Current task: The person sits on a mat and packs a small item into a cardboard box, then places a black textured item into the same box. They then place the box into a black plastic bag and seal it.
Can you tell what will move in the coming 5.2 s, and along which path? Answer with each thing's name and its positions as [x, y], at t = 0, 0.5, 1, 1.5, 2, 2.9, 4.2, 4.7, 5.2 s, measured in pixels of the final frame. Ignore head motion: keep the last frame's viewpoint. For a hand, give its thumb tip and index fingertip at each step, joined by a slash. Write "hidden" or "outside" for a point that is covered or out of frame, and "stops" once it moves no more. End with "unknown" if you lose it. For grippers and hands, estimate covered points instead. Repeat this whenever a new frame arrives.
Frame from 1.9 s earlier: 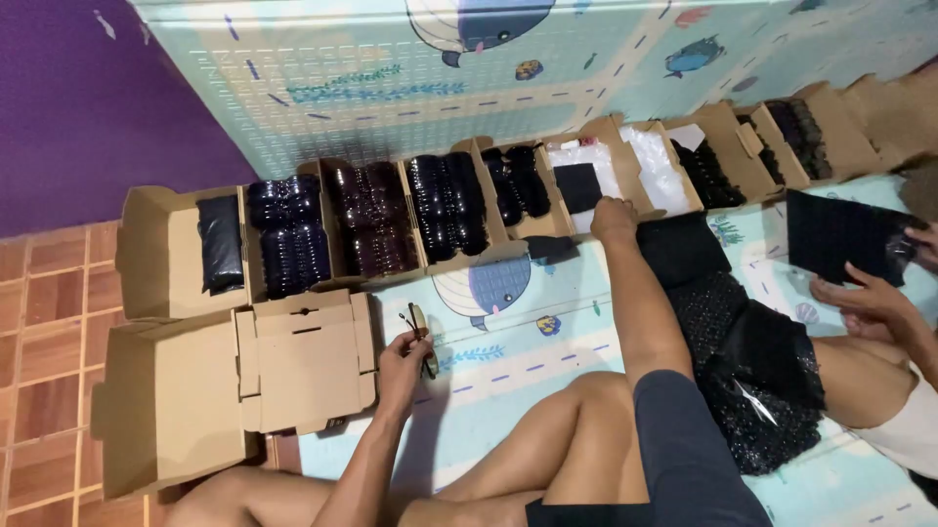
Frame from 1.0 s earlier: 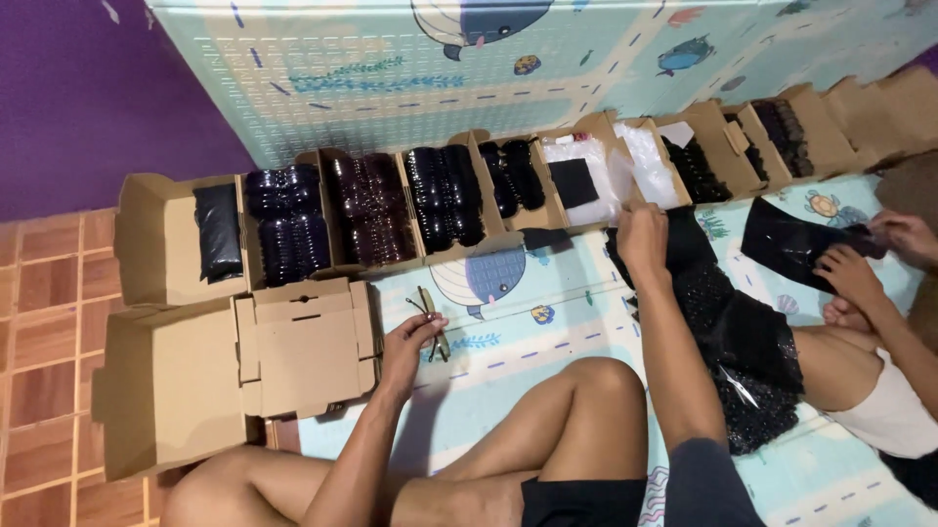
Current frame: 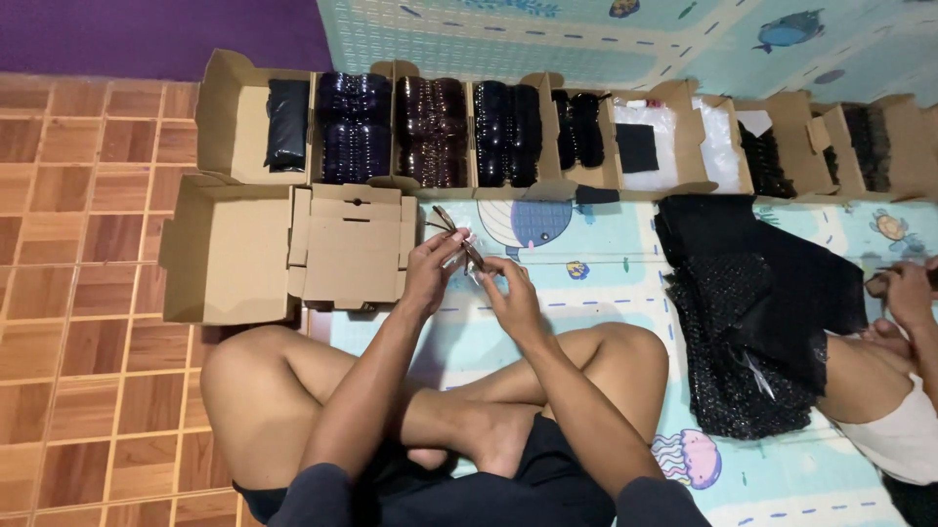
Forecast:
thin-framed eyeglasses: [463, 243] [503, 229] [541, 220] [532, 236] [521, 236] [485, 271] [496, 247] [491, 250] [496, 256]
small clear plastic sleeve: [472, 261] [494, 259] [481, 268] [483, 255] [481, 250] [489, 270] [493, 242] [489, 244] [486, 250]
left hand: [465, 234]/[465, 229] [456, 235]/[481, 257] [472, 251]/[467, 251] [478, 259]/[487, 258] [470, 251]/[480, 252] [491, 284]/[489, 278] [456, 233]/[460, 223] [444, 225]/[459, 225] [456, 228]/[465, 224]
right hand: [480, 278]/[483, 263] [527, 251]/[531, 243] [576, 239]/[579, 229] [566, 239]/[569, 227] [564, 233]/[566, 224] [501, 266]/[492, 257] [536, 242]/[529, 247] [524, 246]/[513, 248] [527, 243]/[512, 257]

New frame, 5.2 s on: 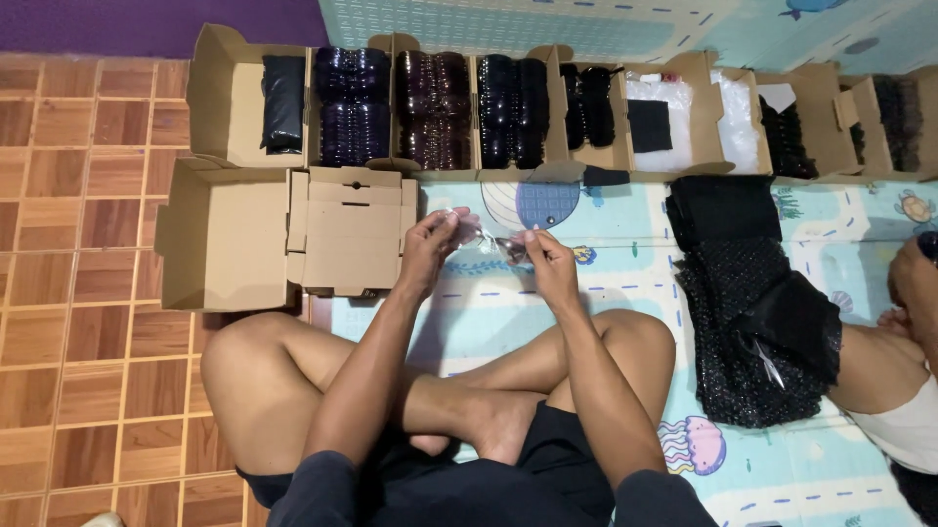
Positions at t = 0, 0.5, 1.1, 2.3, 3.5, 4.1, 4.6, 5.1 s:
thin-framed eyeglasses: [495, 243] [496, 251] [486, 274] [495, 281] [493, 274] [506, 239] [496, 243] [496, 267]
small clear plastic sleeve: [485, 237] [497, 248] [490, 266] [495, 274] [493, 268] [509, 236] [499, 239] [495, 260]
left hand: [454, 214]/[464, 211] [484, 251]/[486, 226] [498, 261]/[497, 237] [488, 262]/[481, 260] [482, 256]/[481, 257] [478, 246]/[476, 235] [462, 226]/[465, 227] [458, 244]/[460, 242]
right hand: [527, 229]/[512, 244] [517, 239]/[518, 240] [511, 244]/[510, 237] [494, 258]/[493, 256] [501, 255]/[501, 248] [548, 223]/[544, 223] [538, 230]/[537, 228] [530, 243]/[529, 243]

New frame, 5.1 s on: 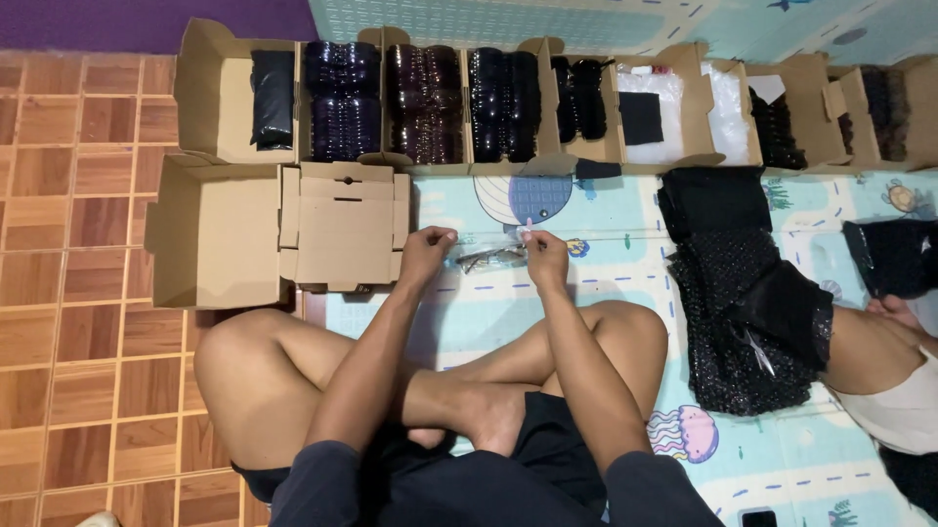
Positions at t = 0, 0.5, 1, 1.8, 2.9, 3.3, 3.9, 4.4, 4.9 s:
small foldable cardboard box: [344, 225] [344, 225] [344, 225] [350, 223] [484, 212] [476, 246] [449, 220] [427, 190] [430, 187]
left hand: [453, 236]/[455, 234] [429, 210]/[439, 205] [300, 189]/[307, 191] [246, 180]/[254, 176] [437, 287]/[416, 194] [430, 249]/[432, 238] [417, 229]/[418, 223] [393, 209]/[388, 204] [405, 210]/[397, 201]
right hand: [526, 235]/[524, 234] [520, 237]/[519, 229] [387, 287]/[383, 269] [355, 256]/[357, 258] [548, 226]/[556, 213] [539, 232]/[547, 212] [499, 267]/[456, 247] [500, 255]/[489, 242] [468, 270]/[512, 211]

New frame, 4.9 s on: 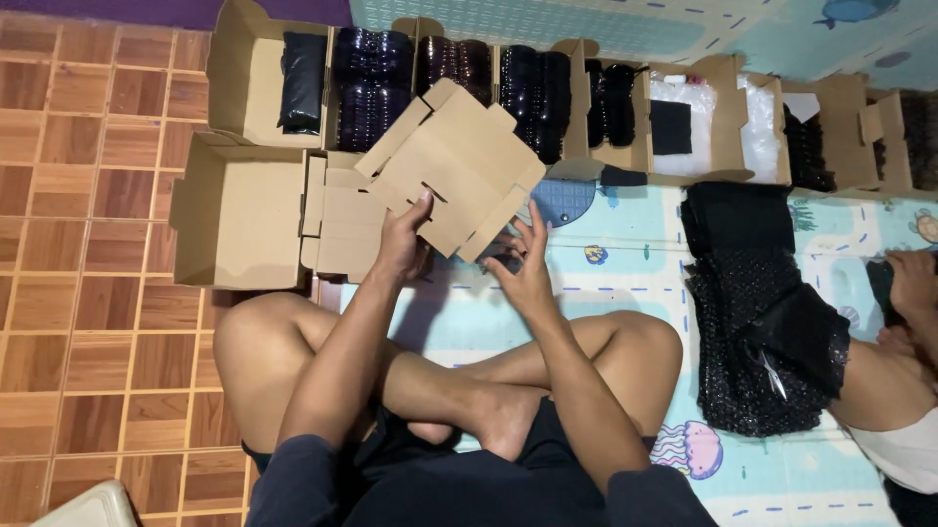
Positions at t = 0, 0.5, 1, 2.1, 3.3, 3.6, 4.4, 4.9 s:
small foldable cardboard box: [453, 171] [482, 191] [500, 199] [508, 179] [507, 207] [508, 209] [498, 209] [493, 228]
left hand: [426, 193]/[418, 183] [373, 181]/[433, 157] [432, 197]/[429, 186] [459, 216]/[451, 180] [480, 240]/[481, 200] [475, 242]/[477, 197] [447, 207]/[455, 198] [430, 186]/[461, 196]
right hand: [485, 260]/[536, 203] [535, 229]/[550, 213] [552, 226]/[582, 196] [538, 229]/[554, 204] [504, 232]/[505, 238] [499, 237]/[500, 238] [540, 227]/[545, 217] [583, 212]/[547, 206]

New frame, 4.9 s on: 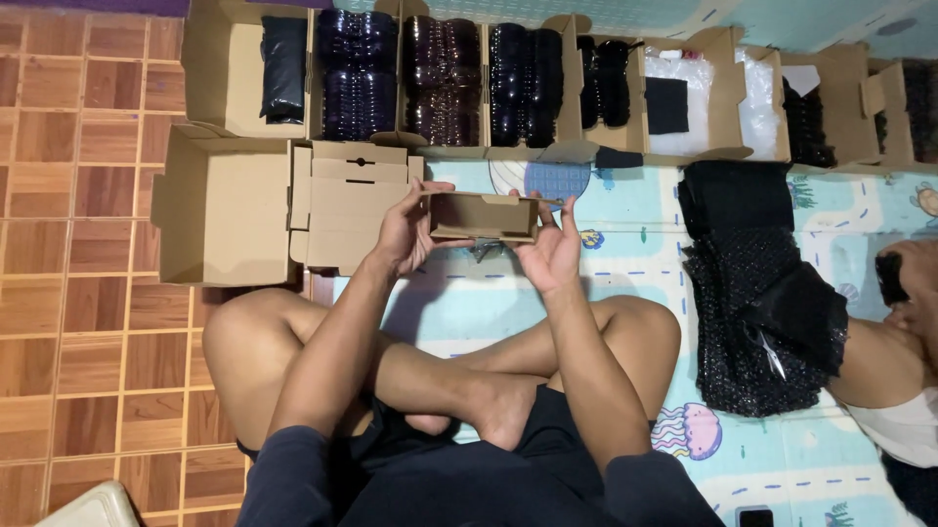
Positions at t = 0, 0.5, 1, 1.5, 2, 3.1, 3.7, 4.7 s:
thin-framed eyeglasses: [492, 250] [492, 250] [494, 250] [487, 235] [474, 232] [484, 222] [486, 219] hidden
small clear plastic sleeve: [498, 246] [498, 246] [492, 247] [488, 234] [474, 232] [484, 220] [485, 219] hidden
small foldable cardboard box: [484, 217] [450, 198] [425, 188] [432, 191] [483, 229] [485, 216] stops
left hand: [417, 176]/[449, 185] [390, 181]/[405, 185] [368, 182]/[384, 189] [384, 183]/[392, 179] [462, 209]/[471, 199] [452, 213]/[453, 196] [424, 197]/[448, 187] [440, 204]/[444, 189]
right hand: [575, 198]/[538, 193] [547, 204]/[537, 196] [513, 243]/[504, 237] [509, 239]/[499, 230] [503, 231]/[491, 225] [525, 218]/[536, 213] [536, 216]/[541, 205] [531, 214]/[533, 197]

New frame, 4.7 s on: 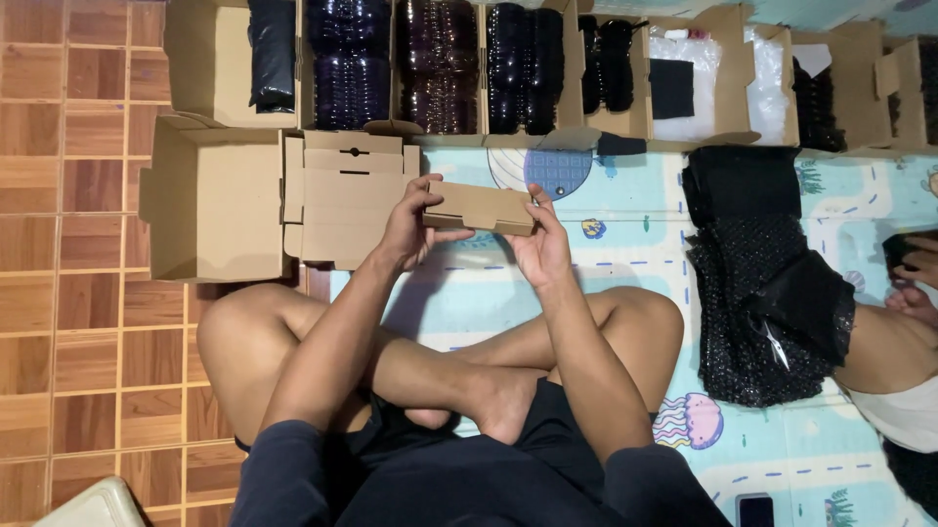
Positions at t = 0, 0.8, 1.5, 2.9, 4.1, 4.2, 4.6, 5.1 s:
small foldable cardboard box: [479, 208] [470, 217] [485, 222] [484, 225] [489, 220] [487, 216] [494, 227] [487, 237]
left hand: [436, 193]/[440, 177] [460, 196]/[463, 175] [469, 245]/[486, 216] [463, 234]/[478, 212] [478, 231]/[475, 192] [471, 224]/[470, 195] [472, 232]/[472, 215] [483, 233]/[480, 186]
right hand: [530, 204]/[532, 186] [478, 223]/[491, 217] [488, 214]/[521, 183] [487, 216]/[521, 186] [498, 211]/[507, 203] [497, 210]/[508, 195] [518, 201]/[543, 188] [489, 217]/[512, 186]

